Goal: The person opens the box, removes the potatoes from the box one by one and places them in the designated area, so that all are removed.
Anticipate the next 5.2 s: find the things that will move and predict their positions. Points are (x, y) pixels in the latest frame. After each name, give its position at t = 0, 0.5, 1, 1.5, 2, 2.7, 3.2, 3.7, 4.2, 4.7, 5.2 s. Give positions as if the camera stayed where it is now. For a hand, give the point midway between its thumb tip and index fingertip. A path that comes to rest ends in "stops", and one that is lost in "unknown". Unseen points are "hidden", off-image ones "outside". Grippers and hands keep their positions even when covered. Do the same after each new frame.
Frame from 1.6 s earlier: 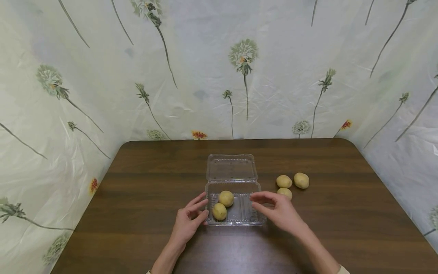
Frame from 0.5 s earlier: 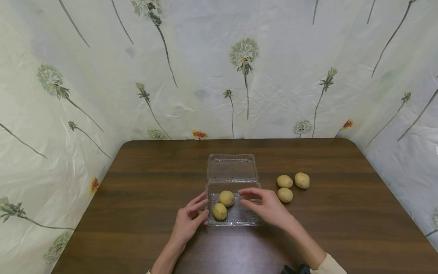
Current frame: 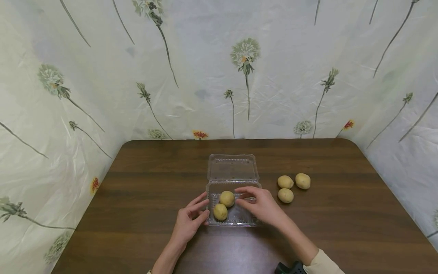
larger yellow potato: (227, 199) (227, 199) (227, 199) (227, 199) (227, 202) (227, 202) (228, 199) (231, 200) (236, 200) (240, 200) (244, 202)
right hand: (244, 194) (238, 193) (236, 190) (233, 194) (232, 196) (232, 198) (233, 196) (237, 196) (241, 196) (245, 197) (249, 198)

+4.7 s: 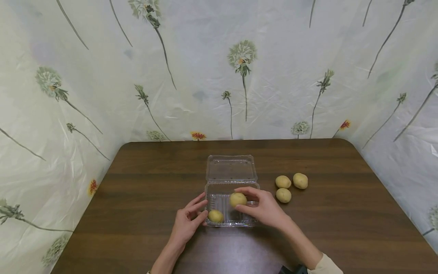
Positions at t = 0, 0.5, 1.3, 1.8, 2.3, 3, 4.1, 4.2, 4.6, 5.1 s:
larger yellow potato: (238, 200) (242, 202) (249, 202) (254, 203) (258, 205) (265, 206) (275, 210) (277, 210) (280, 209) (285, 208)
right hand: (243, 197) (247, 198) (255, 198) (260, 200) (264, 202) (270, 202) (281, 205) (282, 205) (286, 204) (290, 203)

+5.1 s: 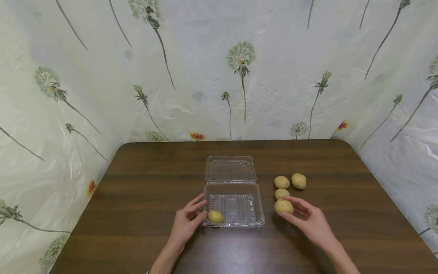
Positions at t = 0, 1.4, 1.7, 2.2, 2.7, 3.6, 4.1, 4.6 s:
larger yellow potato: (284, 208) (298, 204) (300, 202) (302, 198) (302, 197) stops
right hand: (289, 203) (303, 199) (305, 197) (307, 193) (306, 192) (304, 190) (306, 189) (309, 189)

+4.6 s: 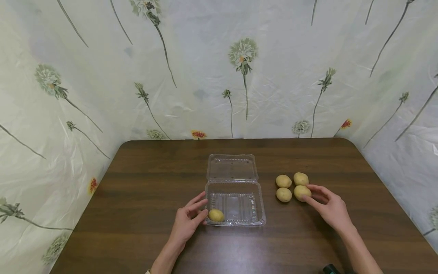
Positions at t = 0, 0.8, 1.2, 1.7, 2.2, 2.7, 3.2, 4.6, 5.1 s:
right hand: (311, 189) (317, 195) (313, 202) (300, 209) (290, 209) (285, 207) (271, 203) (242, 204) (231, 205)

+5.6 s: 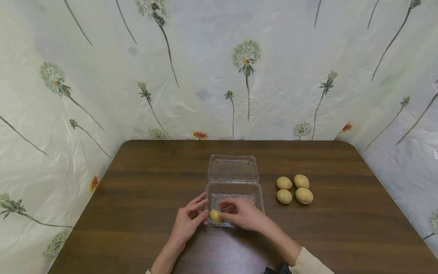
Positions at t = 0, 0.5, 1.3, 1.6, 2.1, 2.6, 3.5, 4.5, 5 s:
smaller yellow potato: (216, 216) (216, 216) (217, 214) (219, 210) (226, 207) (231, 207) (247, 204) (261, 207) (269, 209)
right hand: (226, 207) (223, 209) (222, 208) (225, 203) (234, 200) (240, 201) (256, 199) (271, 202) (279, 203)

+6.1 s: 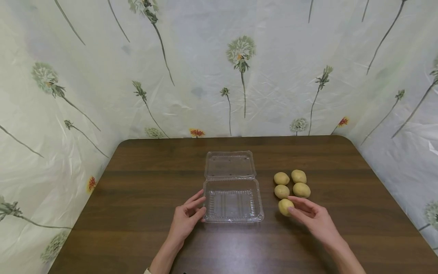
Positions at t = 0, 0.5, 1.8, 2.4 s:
smaller yellow potato: (286, 207) (292, 207) (294, 203) (297, 203)
right hand: (294, 200) (300, 200) (301, 198) (305, 200)

